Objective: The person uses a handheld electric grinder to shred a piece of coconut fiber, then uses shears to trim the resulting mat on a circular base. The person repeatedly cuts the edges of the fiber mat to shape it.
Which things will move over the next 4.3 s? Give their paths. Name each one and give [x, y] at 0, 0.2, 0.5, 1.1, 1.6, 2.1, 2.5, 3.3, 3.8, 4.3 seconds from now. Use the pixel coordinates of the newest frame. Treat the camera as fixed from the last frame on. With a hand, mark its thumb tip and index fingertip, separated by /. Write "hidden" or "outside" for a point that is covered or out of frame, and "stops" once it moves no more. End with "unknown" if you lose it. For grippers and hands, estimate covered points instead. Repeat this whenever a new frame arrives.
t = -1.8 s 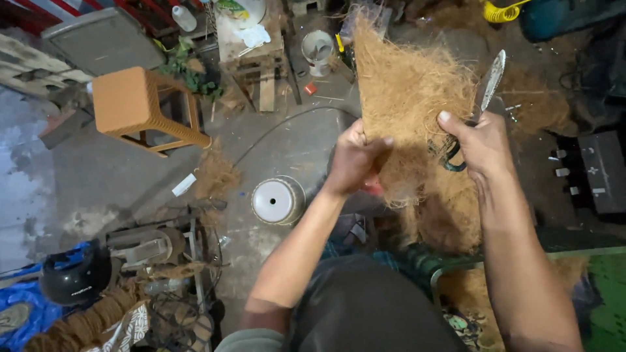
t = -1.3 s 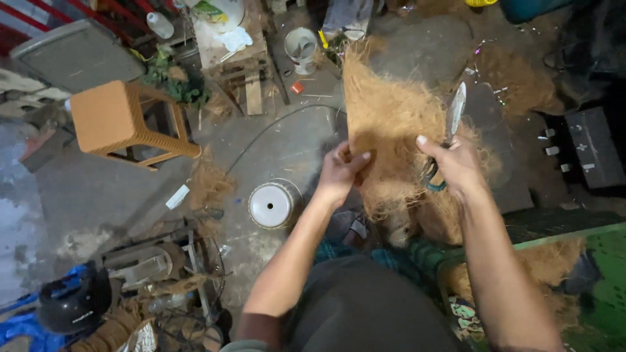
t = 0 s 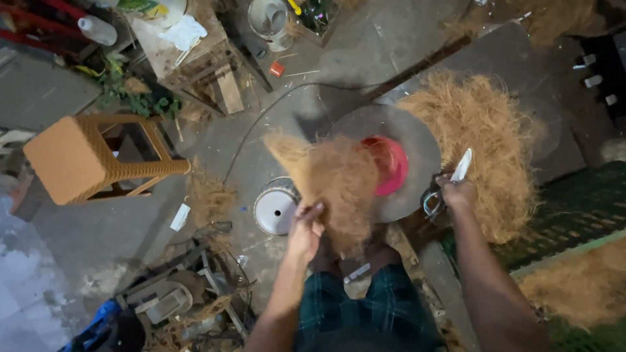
coconut fiber mat: [335, 186] [363, 182] [385, 170] [379, 163] [375, 163] [362, 182] [368, 203] [345, 182] [415, 172] [472, 131]
teal-handled shears: [450, 182] [442, 202] [429, 200] [432, 189] [440, 190] [454, 221] [474, 321] hidden hidden [549, 264]
round base with pink bowl: [381, 164] [381, 164] [381, 164] [381, 164] [378, 166] [364, 188] [372, 199] [338, 194] [389, 175] [455, 133]
large pile of loose coconut fiber: [481, 147] [481, 147] [481, 147] [481, 147] [481, 147] [481, 147] [481, 147] [427, 145] [422, 152] [436, 177]
left hand: [323, 206]/[321, 196] [349, 202]/[346, 201] [356, 187]/[368, 183] [344, 180]/[337, 179] [345, 174]/[330, 165] [319, 204]/[309, 187] [319, 223]/[315, 202] [308, 229]/[333, 250] [384, 215]/[381, 209] [411, 191]/[405, 169]
right hand: [437, 179]/[441, 182] [431, 182]/[433, 183] [414, 185]/[422, 192] [418, 176]/[427, 175] [431, 176]/[438, 172] [438, 203]/[444, 190] [470, 291]/[471, 288] [446, 180]/[467, 157] [473, 192]/[483, 170] [532, 265]/[543, 245]

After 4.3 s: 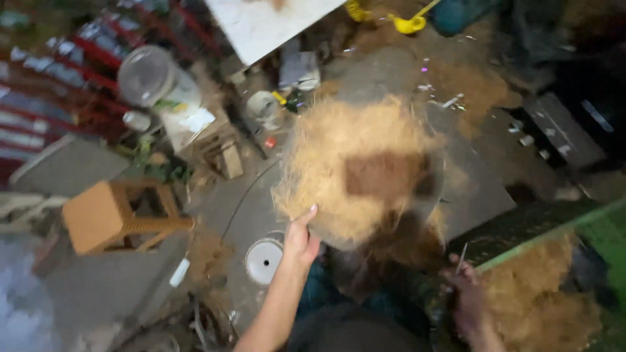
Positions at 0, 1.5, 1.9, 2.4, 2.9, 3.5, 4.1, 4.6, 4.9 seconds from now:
coconut fiber mat: [354, 168] outside outside outside outside outside outside outside outside
teal-handled shears: [458, 274] hidden outside outside outside outside outside outside outside
round base with pink bowl: [364, 174] outside outside outside outside outside stops
left hand: [318, 207]/[319, 195] outside outside outside outside outside outside stops

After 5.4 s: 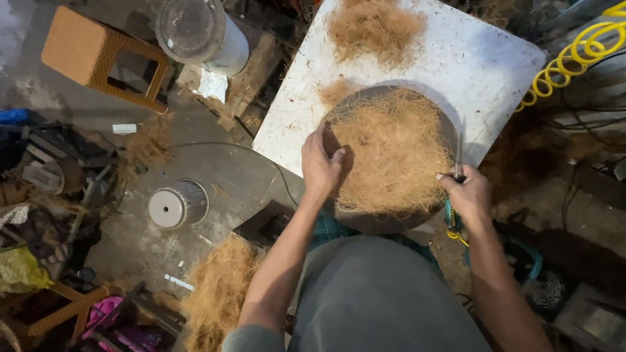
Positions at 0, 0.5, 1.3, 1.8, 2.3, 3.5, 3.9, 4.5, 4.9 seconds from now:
coconut fiber mat: [388, 153] [391, 153] [388, 153] [491, 152] outside [408, 160] [418, 161] stops
teal-handled shears: [457, 176] [457, 171] [458, 176] hidden hidden [447, 221] [440, 228] [452, 241] [481, 234]
round base with pink bowl: [388, 159] [388, 159] [388, 160] [393, 164] [435, 161] [407, 167] stops
left hand: [342, 150]/[321, 121] [351, 155]/[344, 143] [345, 156]/[324, 125] [345, 156]/[342, 143] [418, 217]/[412, 218] [367, 171]/[359, 165] [436, 194]/[444, 164] [445, 190]/[451, 158] [444, 190]/[453, 158]

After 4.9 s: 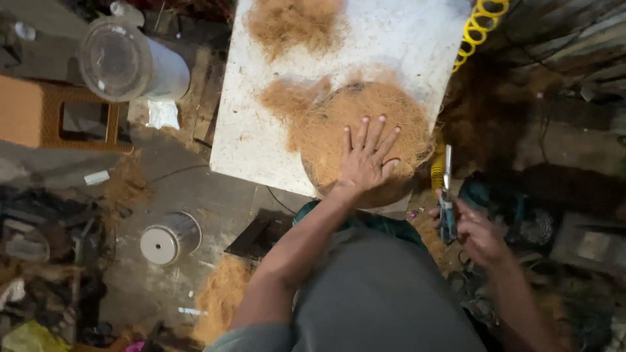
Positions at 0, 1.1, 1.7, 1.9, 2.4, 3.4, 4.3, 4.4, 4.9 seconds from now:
coconut fiber mat: [366, 137] [366, 143] [363, 150] [366, 145] [371, 149] [388, 145] [375, 170] [380, 169] [391, 158]
teal-handled shears: [447, 196] [411, 236] [429, 230] [437, 216] [456, 189] [467, 121] [427, 130] [424, 127] [453, 122]
left hand: [399, 163]/[398, 130] [389, 165]/[388, 129] [400, 172]/[398, 135] [398, 160]/[397, 134] [416, 156]/[399, 126] [335, 179]/[329, 174] [361, 175]/[374, 161] [370, 173]/[373, 157] [387, 174]/[366, 166]
right hand: [454, 230]/[443, 195] [406, 251]/[409, 233] [425, 244]/[425, 232] [438, 235]/[436, 223] [463, 205]/[455, 190] [445, 128]/[444, 112] [421, 163]/[429, 128] [418, 161]/[428, 126] [450, 153]/[441, 117]

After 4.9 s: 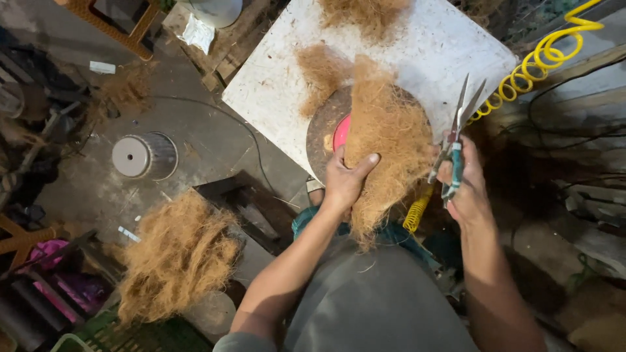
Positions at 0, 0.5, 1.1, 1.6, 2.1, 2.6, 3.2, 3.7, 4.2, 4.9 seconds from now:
coconut fiber mat: [388, 147] [392, 141] [349, 104] [335, 111] [315, 99] [358, 90] [373, 103] [375, 102] [358, 93] [362, 98]
teal-handled shears: [455, 139] [441, 128] [453, 155] [450, 110] [420, 117] [431, 133] hidden hidden hidden hidden
left hand: [378, 158]/[362, 145] [389, 158]/[377, 138] [352, 127]/[349, 117] [329, 117]/[326, 113] [314, 106]/[313, 109] [342, 101]/[338, 99] [333, 115]/[329, 119] [302, 106]/[325, 98] [388, 114]/[374, 139] [371, 122]/[372, 118]
right hand: [441, 160]/[447, 132] [412, 152]/[439, 129] [429, 165]/[477, 126] [427, 137]/[457, 114] [423, 136]/[428, 130] [388, 102]/[397, 101] [422, 125]/[421, 131] [433, 123]/[418, 128] [421, 117]/[417, 124] [426, 128]/[421, 130]

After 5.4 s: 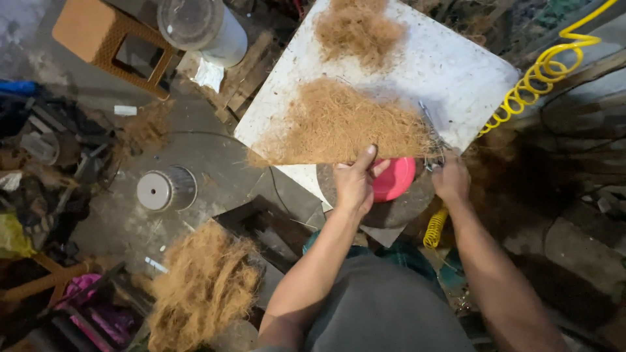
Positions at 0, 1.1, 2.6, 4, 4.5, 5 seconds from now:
coconut fiber mat: [342, 127] [324, 115] [320, 135] [328, 142] [329, 141] [335, 139]
teal-handled shears: [431, 137] [403, 195] [401, 198] [409, 193] [411, 192] [415, 189]
left hand: [373, 154]/[367, 150] [375, 143]/[368, 148] [373, 163]/[363, 161] [383, 173]/[373, 169] [386, 171]/[377, 168] [389, 176]/[381, 177]
right hand: [436, 165]/[442, 157] [404, 213]/[399, 201] [402, 220]/[402, 210] [405, 217]/[409, 208] [409, 215]/[409, 201] [416, 212]/[412, 199]

